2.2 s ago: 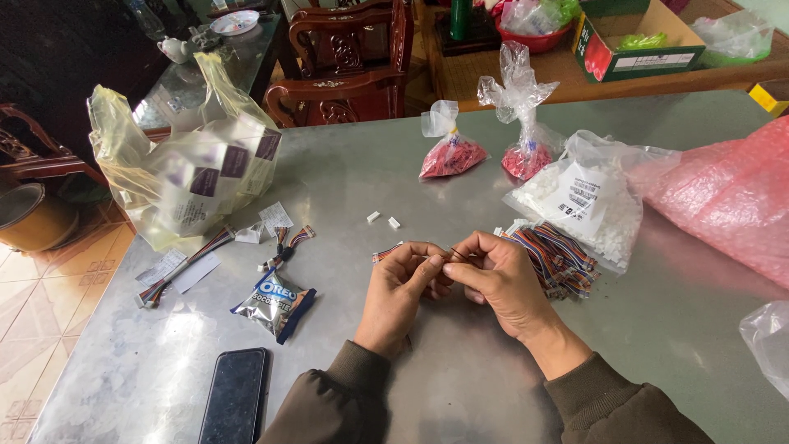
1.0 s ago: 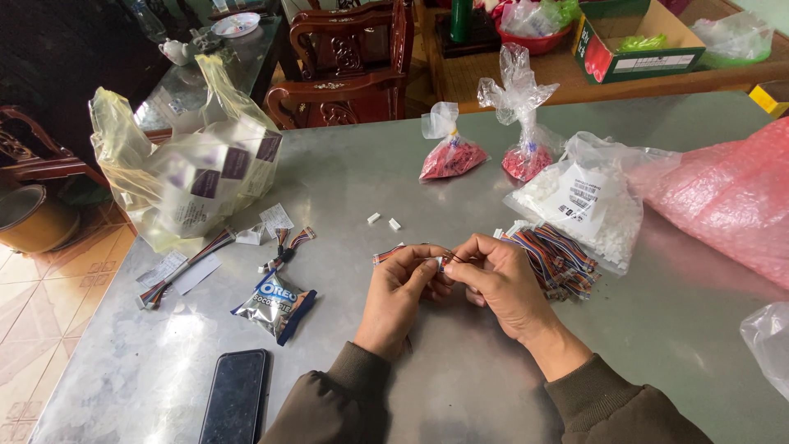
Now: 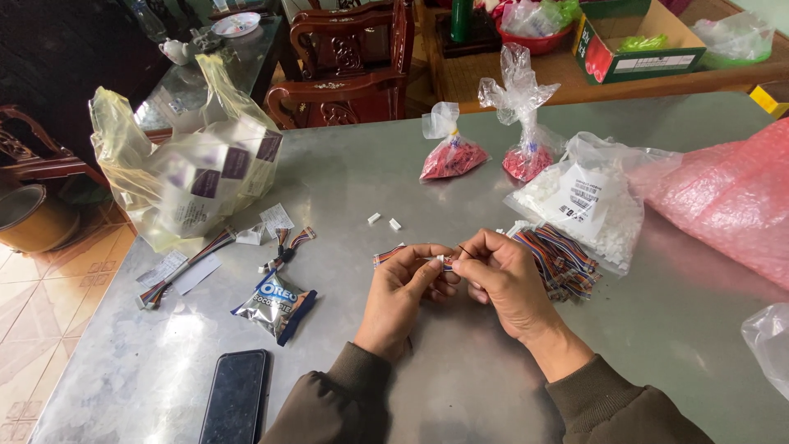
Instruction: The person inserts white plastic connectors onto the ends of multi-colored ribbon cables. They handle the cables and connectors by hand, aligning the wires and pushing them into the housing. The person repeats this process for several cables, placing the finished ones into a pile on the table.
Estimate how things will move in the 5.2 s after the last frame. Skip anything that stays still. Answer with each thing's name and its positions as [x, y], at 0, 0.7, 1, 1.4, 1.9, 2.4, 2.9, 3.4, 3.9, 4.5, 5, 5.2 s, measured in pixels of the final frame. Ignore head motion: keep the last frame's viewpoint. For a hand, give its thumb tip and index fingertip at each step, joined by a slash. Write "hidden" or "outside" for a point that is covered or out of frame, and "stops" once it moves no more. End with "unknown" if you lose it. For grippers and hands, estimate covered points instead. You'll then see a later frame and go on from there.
multi-colored ribbon cable: [456, 255] [454, 259] [453, 259] [452, 258] [452, 260] [451, 261] [453, 262] [494, 249] [495, 241] hidden hidden hidden
white plastic connector: [440, 260] [441, 260] [441, 261] [441, 261] [441, 262] [440, 261] [443, 262] [463, 240] hidden hidden hidden hidden
left hand: [439, 260]/[448, 252] [436, 261]/[447, 250] [438, 262]/[449, 253] [438, 262]/[449, 251] [438, 263]/[449, 251] [438, 263]/[448, 252] [437, 265]/[451, 253] [412, 251]/[422, 246] [400, 257]/[403, 239] [323, 236]/[345, 229] [339, 234]/[354, 233] [346, 234]/[364, 234]
right hand: [453, 266]/[461, 267] [451, 273]/[456, 271] [448, 270]/[455, 270] [449, 266]/[454, 265] [451, 266]/[457, 270] [453, 265]/[456, 269] [448, 266]/[453, 268] [470, 243]/[473, 244] [467, 228]/[470, 227] [365, 246]/[360, 224] [431, 292]/[423, 273] [445, 301]/[448, 297]

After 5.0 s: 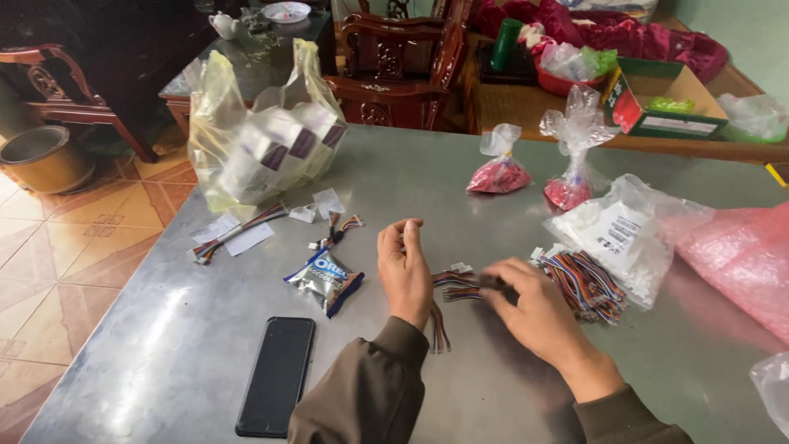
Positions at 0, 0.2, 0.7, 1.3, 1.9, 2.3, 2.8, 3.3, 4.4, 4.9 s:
multi-colored ribbon cable: [464, 294] [469, 295] [475, 296] [499, 266] [512, 255] [503, 258] [495, 248] [515, 265] stops
white plastic connector: [456, 266] [456, 266] [456, 266] [456, 266] hidden hidden hidden hidden [471, 264] [472, 262]
left hand: [408, 225]/[418, 227] [416, 226]/[429, 229] [455, 239]/[455, 245] [428, 228]/[444, 238] [503, 274]/[496, 264] [491, 273]/[490, 266] [485, 262]/[485, 263] [453, 272]/[453, 264] [482, 264]/[477, 252] [489, 264]/[484, 256]
right hand: [482, 293]/[477, 274] [489, 303]/[493, 300] [486, 303]/[493, 303] [506, 275]/[509, 266] [503, 272]/[518, 251] [506, 267]/[509, 260] [505, 264]/[504, 270] [506, 262]/[503, 267] [499, 269]/[504, 270] [499, 271]/[504, 269]

